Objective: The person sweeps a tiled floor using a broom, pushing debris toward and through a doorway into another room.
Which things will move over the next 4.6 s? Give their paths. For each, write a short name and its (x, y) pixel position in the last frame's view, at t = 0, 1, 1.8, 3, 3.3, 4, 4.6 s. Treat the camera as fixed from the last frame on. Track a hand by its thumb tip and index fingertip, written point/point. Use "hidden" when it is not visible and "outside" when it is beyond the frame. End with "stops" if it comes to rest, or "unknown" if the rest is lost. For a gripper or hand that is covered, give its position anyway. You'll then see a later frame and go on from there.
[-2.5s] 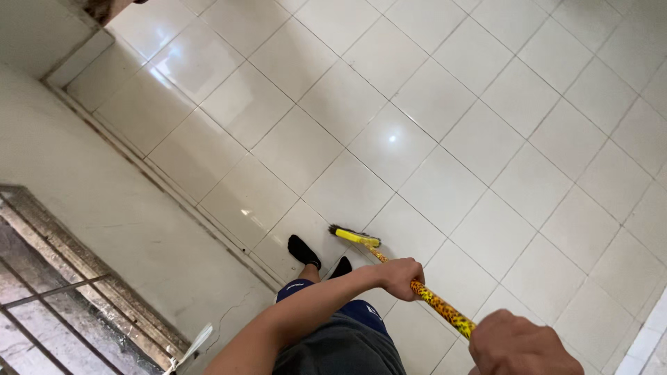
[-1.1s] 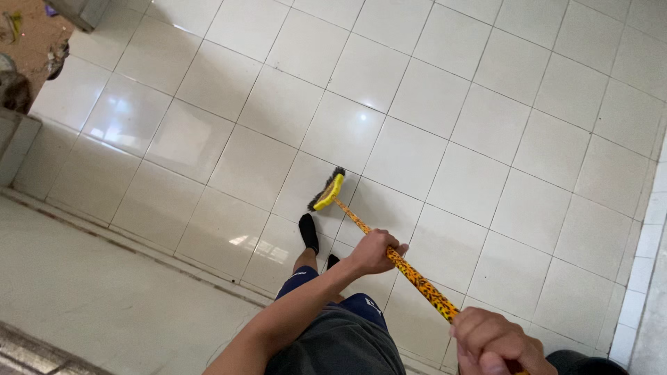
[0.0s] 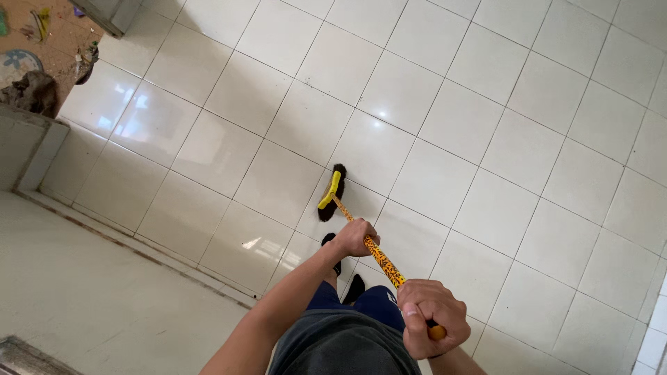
yellow broom with leopard-print handle: (375, 250) (475, 243) (432, 192) (477, 160) (445, 142) (477, 129) (507, 105)
left hand: (376, 244)/(367, 245) (476, 246)/(459, 246) (414, 203)/(417, 197) (458, 181)/(460, 177) (430, 167)/(432, 162) (460, 159)/(462, 159) (492, 132)/(480, 136)
right hand: (413, 302)/(421, 324) (533, 287)/(531, 309) (512, 203)/(533, 223) (553, 142)/(563, 170) (507, 115)/(519, 136) (602, 99)/(608, 127) (592, 62)/(606, 84)

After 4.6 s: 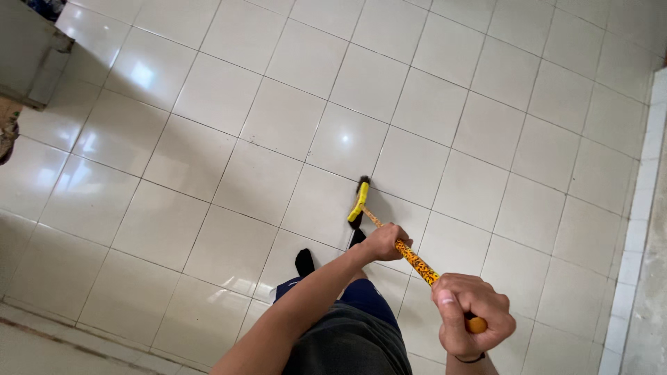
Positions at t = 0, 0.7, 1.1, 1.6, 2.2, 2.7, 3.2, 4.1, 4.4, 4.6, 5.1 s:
yellow broom with leopard-print handle: (406, 253) (376, 217) (448, 214) (455, 189) (361, 170) (379, 155) (395, 147) (334, 101) (386, 68) (406, 49) (360, 40)
left hand: (410, 244)/(399, 247) (368, 213)/(360, 220) (435, 217)/(426, 220) (443, 201)/(439, 199) (360, 182)/(357, 180) (380, 168)/(379, 167) (402, 166)/(401, 165) (338, 125)/(334, 123) (387, 91)/(384, 95) (408, 83)/(405, 84) (364, 69)/(359, 79)
right hand: (449, 289)/(461, 320) (447, 231)/(464, 251) (558, 235)/(582, 255) (519, 186)/(541, 208) (409, 163)/(427, 175) (460, 138)/(478, 156) (427, 128)/(444, 145) (406, 63)/(416, 67) (470, 17)/(495, 22) outside outside

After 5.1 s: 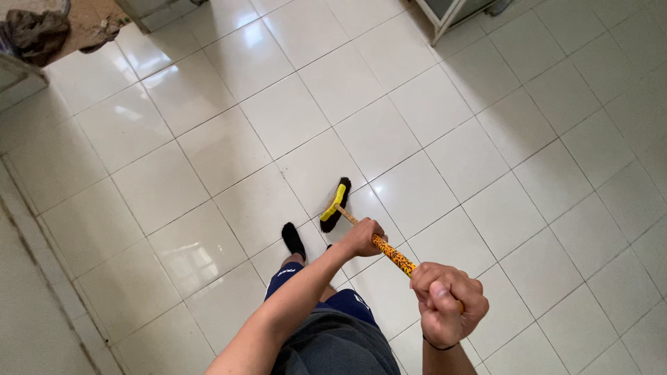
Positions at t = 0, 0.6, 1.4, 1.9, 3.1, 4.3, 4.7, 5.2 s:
yellow broom with leopard-print handle: (384, 246) (332, 220) (336, 177) (296, 171) (287, 171) (307, 86) (334, 79) (310, 77)
left hand: (385, 240)/(376, 244) (339, 216)/(331, 221) (356, 183)/(347, 189) (314, 178)/(308, 183) (306, 183)/(305, 185) (323, 113)/(316, 120) (349, 113)/(344, 117) (319, 106)/(313, 112)
right hand: (437, 289)/(442, 305) (378, 260)/(389, 271) (337, 183)/(355, 203) (328, 180)/(343, 197) (332, 177)/(338, 197) (349, 35)/(364, 49) (356, 17)/(370, 33) (343, 31)/(360, 45)

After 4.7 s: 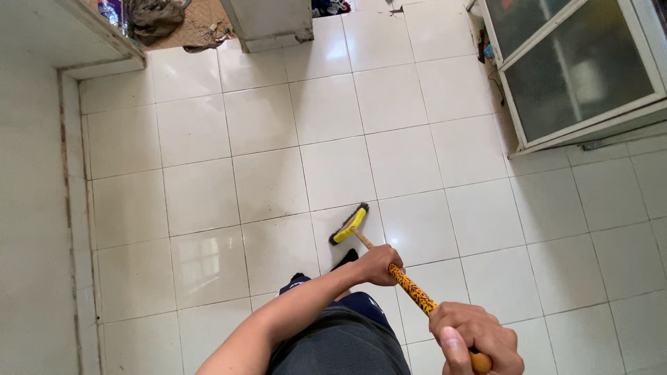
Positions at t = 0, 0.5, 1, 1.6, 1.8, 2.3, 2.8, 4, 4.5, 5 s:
yellow broom with leopard-print handle: (399, 276) (376, 253) (443, 260) (361, 189) (359, 178) (381, 172) (344, 146) (362, 51) (408, 9) (375, 17)
left hand: (400, 274)/(393, 273) (373, 246)/(365, 248) (440, 262)/(433, 262) (363, 199)/(359, 202) (362, 190)/(357, 192) (389, 189)/(385, 192) (351, 159)/(344, 166) (361, 87)/(356, 93) (412, 50)/(405, 58) (370, 60)/(365, 68)
right hand: (450, 324)/(459, 353) (430, 303)/(442, 327) (503, 307)/(521, 337) (403, 197)/(415, 214) (410, 185)/(425, 203) (414, 154)/(425, 178) (384, 137)/(397, 155) outside outside outside

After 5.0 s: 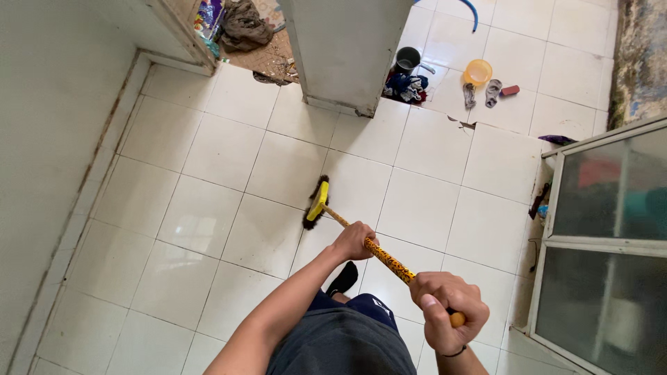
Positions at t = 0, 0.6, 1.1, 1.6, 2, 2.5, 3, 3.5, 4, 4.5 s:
yellow broom with leopard-print handle: (376, 250) (435, 236) (364, 177) (371, 161) (415, 150) (363, 104) (399, 80) (366, 72) (350, 85) (292, 185)
left hand: (375, 243)/(366, 248) (437, 242)/(423, 245) (372, 188)/(360, 194) (378, 179)/(372, 183) (424, 173)/(412, 178) (366, 130)/(358, 135) (400, 123)/(402, 122) (367, 108)/(359, 111) (358, 117)/(358, 124) (297, 191)/(309, 206)
right hand: (430, 293)/(445, 319) (484, 266)/(498, 301) (389, 170)/(398, 195) (428, 160)/(439, 184) (450, 125)/(457, 153) (398, 65)/(412, 82) (455, 10)/(465, 36) (415, 4)/(432, 19) outside (295, 119)/(308, 110)

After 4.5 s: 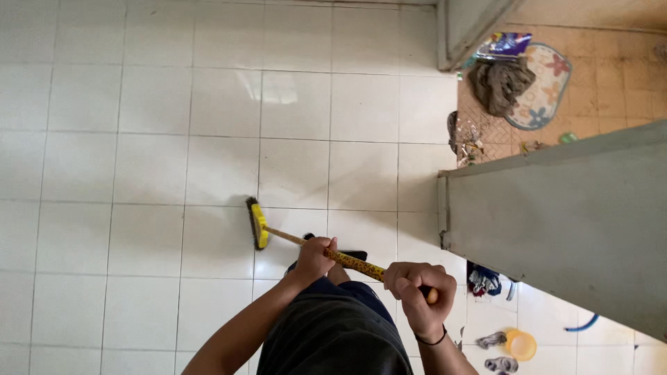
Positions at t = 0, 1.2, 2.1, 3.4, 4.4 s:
yellow broom with leopard-print handle: (338, 256) (389, 266) (375, 261) (221, 253) (253, 159)
left hand: (337, 239)/(325, 256) (401, 254)/(381, 264) (390, 245)/(371, 259) (255, 250)/(252, 246) (284, 160)/(276, 178)
right hand: (404, 282)/(418, 298) (450, 367)/outside (416, 346)/(435, 367) (224, 276)/(242, 271) (262, 143)/(293, 145)

